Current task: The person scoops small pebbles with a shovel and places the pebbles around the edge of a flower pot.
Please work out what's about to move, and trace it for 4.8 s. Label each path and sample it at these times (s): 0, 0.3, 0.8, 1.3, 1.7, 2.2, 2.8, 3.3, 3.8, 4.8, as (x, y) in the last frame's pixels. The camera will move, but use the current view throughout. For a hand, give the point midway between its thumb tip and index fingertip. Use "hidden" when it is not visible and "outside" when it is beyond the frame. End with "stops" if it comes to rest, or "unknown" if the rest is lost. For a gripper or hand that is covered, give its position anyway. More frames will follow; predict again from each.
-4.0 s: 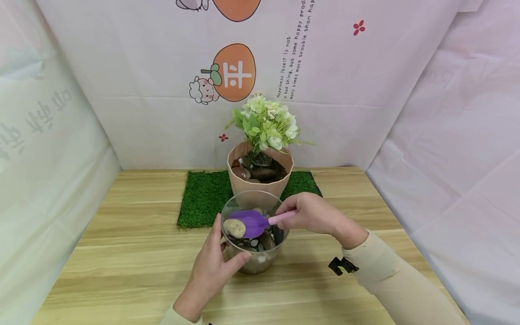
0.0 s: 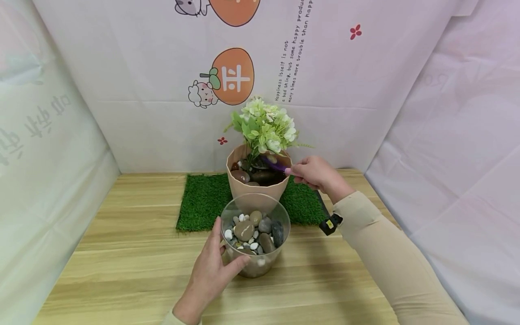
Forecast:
purple shovel with pink handle: (279, 168) (278, 167) (279, 166) (278, 170) (281, 165) (281, 177) (275, 203) (272, 213) (272, 212) (266, 217)
right hand: (294, 173) (295, 172) (298, 170) (301, 173) (304, 172) (304, 185) (298, 209) (294, 214) (293, 211) (286, 218)

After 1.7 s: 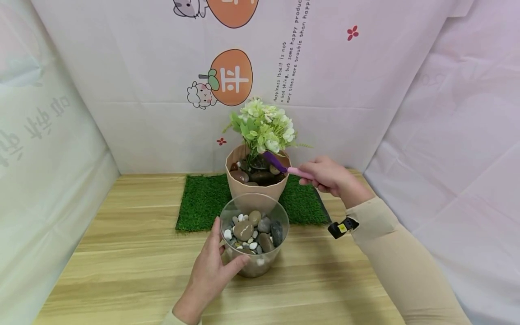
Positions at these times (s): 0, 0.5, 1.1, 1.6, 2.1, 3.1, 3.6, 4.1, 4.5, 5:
purple shovel with pink handle: (279, 165) (280, 177) (274, 202) (271, 212) (271, 212) (265, 217) (265, 219) (264, 223) (263, 224) (262, 227)
right hand: (303, 171) (303, 185) (297, 209) (293, 213) (292, 211) (284, 217) (284, 218) (284, 221) (283, 222) (281, 225)

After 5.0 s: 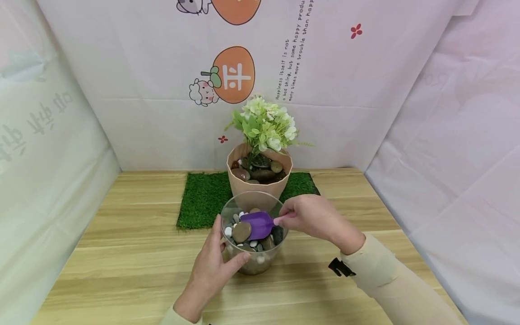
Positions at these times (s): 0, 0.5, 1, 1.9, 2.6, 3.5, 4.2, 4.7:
purple shovel with pink handle: (263, 225) (261, 227) (259, 226) (256, 228) (254, 227) (259, 216) (274, 191) (281, 174)
round flat brown pebble: (241, 232) (240, 234) (239, 234) (234, 234) (235, 233) (238, 219) (255, 192) (263, 175)
right hand: (283, 223) (281, 224) (280, 223) (275, 225) (274, 225) (280, 214) (296, 191) (302, 175)

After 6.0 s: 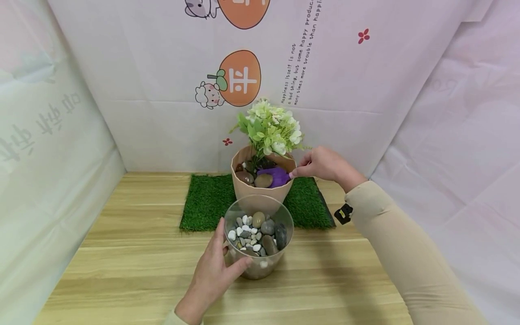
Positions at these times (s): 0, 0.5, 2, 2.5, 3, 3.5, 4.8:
purple shovel with pink handle: (281, 177) (282, 176) (286, 181) (278, 201) (278, 212) (277, 219) (277, 230)
right hand: (301, 177) (303, 176) (312, 183) (303, 198) (303, 208) (302, 210) (296, 221)

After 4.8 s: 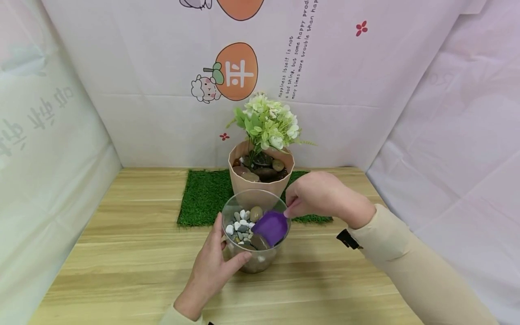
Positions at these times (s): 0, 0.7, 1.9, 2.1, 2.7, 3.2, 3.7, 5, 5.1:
purple shovel with pink handle: (275, 225) (275, 226) (270, 228) (269, 228) (264, 225) (258, 220) (252, 223) (259, 221) (261, 219)
oblong dark brown pebble: (260, 242) (257, 241) (249, 243) (248, 242) (245, 238) (238, 237) (234, 238) (238, 231) (241, 228)
right hand: (294, 215) (295, 213) (291, 215) (288, 214) (283, 213) (280, 212) (274, 215) (281, 215) (283, 213)

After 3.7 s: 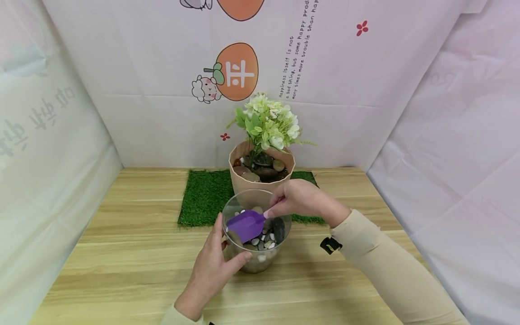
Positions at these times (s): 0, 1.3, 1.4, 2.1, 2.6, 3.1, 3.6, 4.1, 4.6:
purple shovel with pink handle: (253, 223) (260, 221) (262, 219) (277, 192) (287, 180) (297, 172) (302, 169) (306, 167) (307, 166)
oblong dark brown pebble: (234, 238) (239, 232) (241, 228) (257, 194) (266, 180) (277, 171) (280, 167) (285, 167) (286, 166)
right hand: (274, 215) (282, 215) (284, 213) (304, 192) (312, 182) (319, 175) (323, 172) (327, 170) (329, 169)

